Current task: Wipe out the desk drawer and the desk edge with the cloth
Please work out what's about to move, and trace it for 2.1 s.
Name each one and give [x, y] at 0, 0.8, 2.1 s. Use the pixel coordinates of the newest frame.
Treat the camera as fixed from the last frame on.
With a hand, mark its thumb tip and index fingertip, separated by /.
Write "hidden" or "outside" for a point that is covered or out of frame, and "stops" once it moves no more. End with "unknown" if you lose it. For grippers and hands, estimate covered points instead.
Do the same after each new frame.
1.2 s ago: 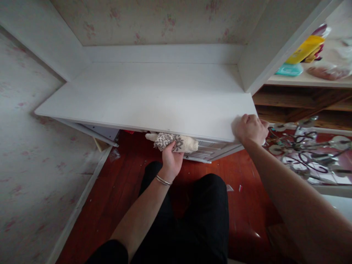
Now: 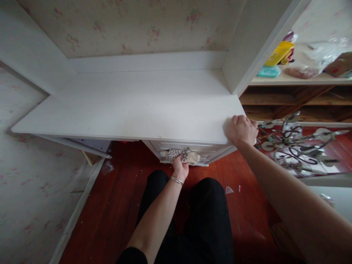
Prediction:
cream and brown patterned cloth: [180, 155] [215, 153] [70, 114]
left hand: [183, 155]/[181, 151] [215, 151]/[215, 148] [103, 123]/[84, 107]

